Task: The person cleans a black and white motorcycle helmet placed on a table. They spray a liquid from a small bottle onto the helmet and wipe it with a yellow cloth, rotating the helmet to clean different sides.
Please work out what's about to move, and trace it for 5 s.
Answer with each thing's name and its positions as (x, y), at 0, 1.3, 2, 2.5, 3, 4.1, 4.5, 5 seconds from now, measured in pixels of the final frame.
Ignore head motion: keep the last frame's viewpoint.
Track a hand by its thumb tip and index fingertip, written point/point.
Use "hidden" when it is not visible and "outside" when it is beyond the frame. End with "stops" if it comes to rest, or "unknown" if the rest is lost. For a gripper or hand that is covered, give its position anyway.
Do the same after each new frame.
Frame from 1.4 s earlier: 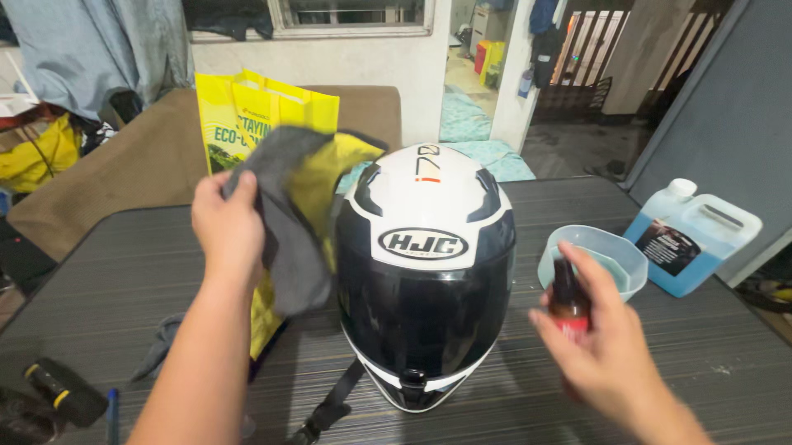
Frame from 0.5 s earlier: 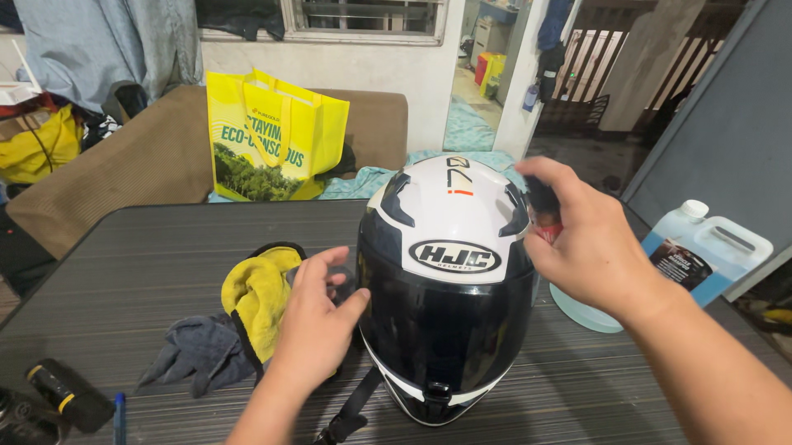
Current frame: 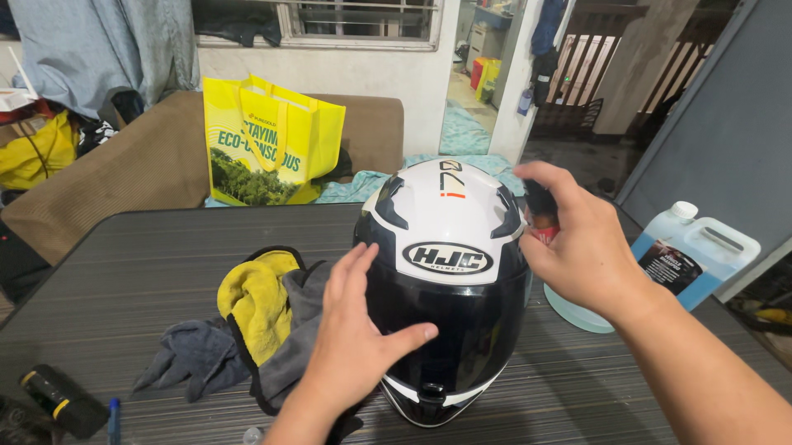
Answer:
small red spray bottle: (542, 220) (523, 267) (578, 287) (536, 375) (583, 370) (512, 398) (474, 400) (585, 390)
left hand: (428, 332)/(369, 248) (428, 334)/(370, 251) (475, 360)/(359, 259) (451, 209)/(428, 132) (484, 217)/(471, 146) (481, 185)/(429, 126) (474, 174)/(423, 126) (468, 176)/(421, 130)
right hand: (526, 232)/(524, 171) (515, 288)/(501, 226) (553, 298)/(572, 230) (513, 372)/(528, 324) (563, 363)/(585, 320) (498, 397)/(504, 351) (469, 392)/(461, 344) (569, 387)/(586, 342)

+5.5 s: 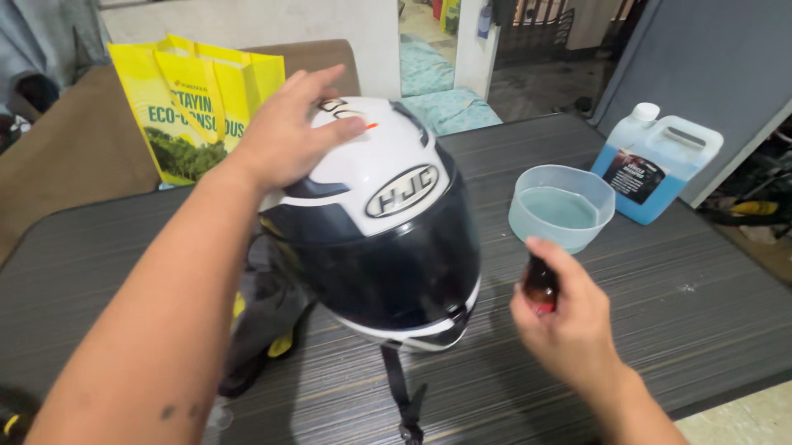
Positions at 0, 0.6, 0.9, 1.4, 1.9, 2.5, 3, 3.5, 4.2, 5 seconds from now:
black and white motorcycle helmet: (371, 222) (357, 228) (355, 230) (369, 230) (377, 221) (369, 213) stops
small red spray bottle: (541, 289) (505, 243) (484, 310) (415, 319) (422, 320) (327, 219) (428, 266) (590, 295) (625, 287) (617, 276)
yellow and grey microfiber cloth: (264, 321) (264, 321) (264, 321) (264, 321) (264, 321) (264, 321) (233, 286) (87, 303) (278, 359) (399, 367)
left hand: (360, 131)/(337, 69) (374, 76)/(332, 68) (360, 86)/(314, 58) (397, 85)/(326, 58) (416, 75)/(332, 51) (247, 152)/(237, 133) (288, 316)/(270, 283) (111, 233)/(136, 227) (281, 340)/(304, 273) (393, 374)/(389, 340)
right hand: (518, 284)/(534, 241) (487, 249)/(496, 195) (470, 310)/(476, 268) (430, 311)/(417, 263) (439, 306)/(430, 259) (368, 224)/(328, 172) (446, 265)/(448, 218) (573, 273)/(591, 263) (604, 286)/(685, 261) (404, 400)/(442, 326)

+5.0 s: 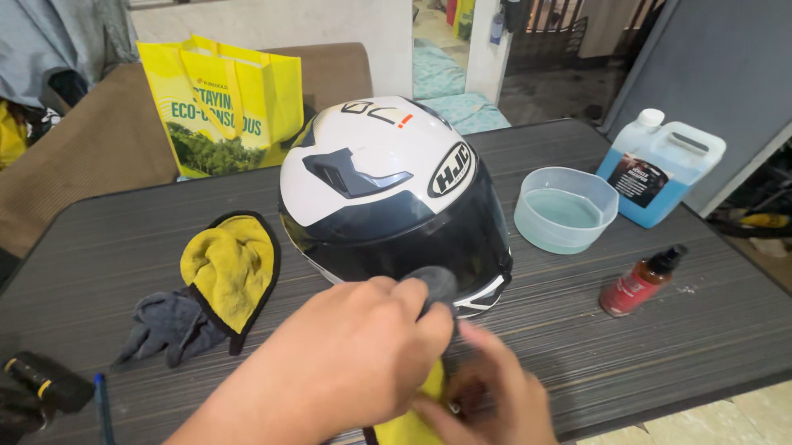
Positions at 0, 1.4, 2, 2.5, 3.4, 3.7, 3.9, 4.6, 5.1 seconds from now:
black and white motorcycle helmet: (394, 204) (394, 204) (394, 204) (395, 213) (397, 208) (391, 215) (398, 218) (397, 220) (390, 214)
yellow and grey microfiber cloth: (423, 365) (591, 315) (513, 294) (512, 290) (480, 287) (459, 274) (486, 279) (456, 263) (407, 217)
left hand: (419, 371)/(416, 336) (566, 393)/(571, 353) (449, 226)/(451, 193) (404, 113)/(386, 86) (399, 123)/(389, 89) (400, 127)/(391, 95) (399, 126)/(389, 95) (399, 123)/(385, 88) (385, 104)/(386, 92)
right hand: (424, 400)/(464, 326) (628, 335)/(612, 308) (486, 291)/(533, 243) (498, 249)/(511, 196) (424, 296)/(448, 254) (410, 283)/(444, 234) (475, 241)/(498, 205) (474, 204)/(474, 180) (416, 192)/(434, 147)

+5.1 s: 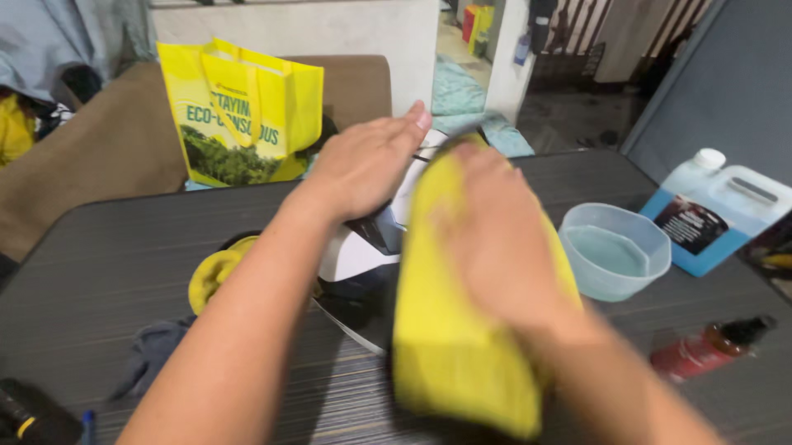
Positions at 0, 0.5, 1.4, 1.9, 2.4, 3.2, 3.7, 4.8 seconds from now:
black and white motorcycle helmet: (415, 241) (421, 238) (427, 246) (427, 248) (420, 244) (445, 246) (429, 248) (436, 246)
yellow and grey microfiber cloth: (473, 287) (465, 299) (490, 301) (509, 322) (515, 321) (482, 360) (546, 287) (570, 302)
left hand: (425, 126)/(421, 109) (420, 111)/(418, 119) (415, 96)/(415, 127) (420, 106)/(410, 156) (424, 108)/(408, 157) (450, 139)/(420, 121) (442, 144)/(412, 129) (431, 145)/(405, 126)
right hand: (453, 226)/(472, 174) (418, 312)/(432, 243) (451, 309)/(475, 250) (485, 311)/(505, 241) (505, 288)/(537, 224) (486, 307)/(493, 250) (497, 225)/(487, 215) (494, 250)/(502, 210)

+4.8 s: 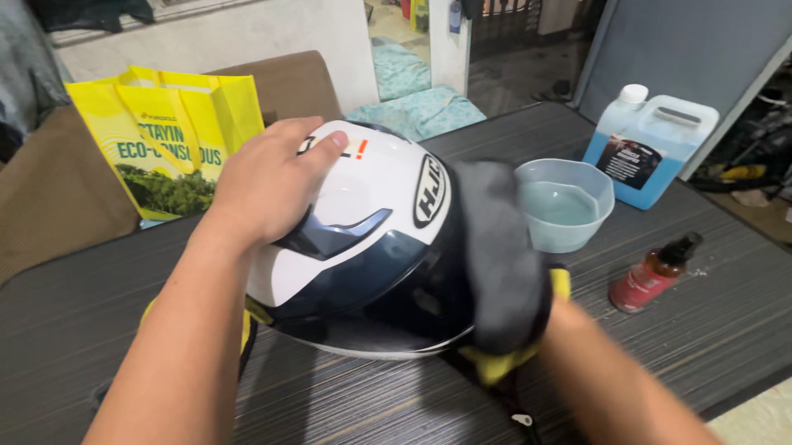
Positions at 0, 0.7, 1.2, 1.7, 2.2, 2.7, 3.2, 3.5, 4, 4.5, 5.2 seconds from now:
black and white motorcycle helmet: (369, 241) (361, 237) (352, 240) (345, 246) (335, 245) (346, 239) (367, 234) (361, 236) (366, 245) (370, 239) (365, 238)
yellow and grey microfiber cloth: (507, 272) (476, 235) (436, 308) (435, 283) (425, 258) (427, 296) (448, 321) (442, 270) (496, 283) (448, 360) (450, 322)
left hand: (337, 140)/(313, 123) (342, 133)/(318, 122) (344, 132)/(319, 118) (345, 130)/(326, 139) (342, 129)/(324, 136) (344, 132)/(324, 124) (345, 133)/(322, 117) (344, 133)/(320, 119) (346, 149)/(324, 132) (338, 144)/(316, 126) (338, 143)/(314, 126)
right hand: (427, 235)/(430, 193) (408, 181)/(430, 133) (413, 271)/(432, 203) (394, 263)/(419, 196) (397, 268)/(389, 217) (408, 282)/(424, 233) (418, 306)/(439, 247) (400, 253)/(416, 202) (466, 208)/(476, 181) (444, 357)/(433, 333) (385, 385)/(361, 329)

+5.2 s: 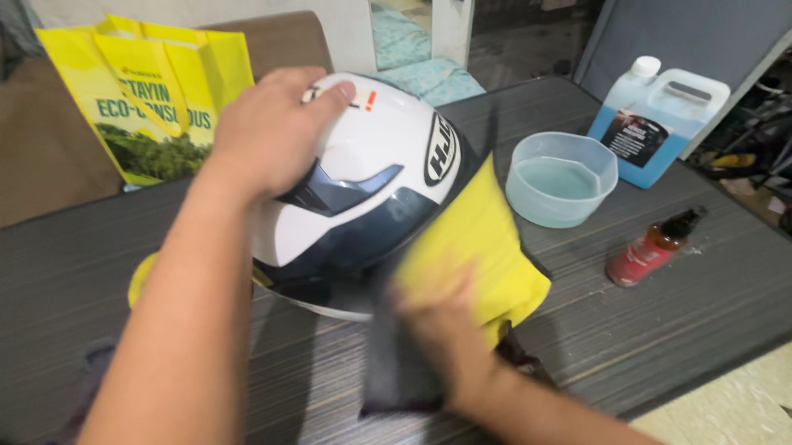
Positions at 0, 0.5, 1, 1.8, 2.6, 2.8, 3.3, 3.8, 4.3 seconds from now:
black and white motorcycle helmet: (369, 198) (371, 200) (372, 225) (359, 215) (348, 231) (348, 227) (348, 235) stops
yellow and grey microfiber cloth: (455, 284) (499, 235) (509, 293) (409, 264) (403, 280) (434, 283) (478, 284) (474, 278) (436, 303)
left hand: (339, 92)/(313, 76) (346, 97)/(322, 82) (355, 87)/(341, 57) (331, 48)/(323, 75) (337, 54)/(349, 83) (333, 43)/(347, 78) (324, 43)/(341, 81) stops
right hand: (389, 345)/(365, 290) (471, 174)/(471, 121) (441, 190)/(442, 139) (423, 205)/(425, 155) (422, 256)/(428, 202) (402, 267)/(407, 212) (385, 273)/(393, 204) (398, 236)/(398, 176) (397, 328)/(394, 279)

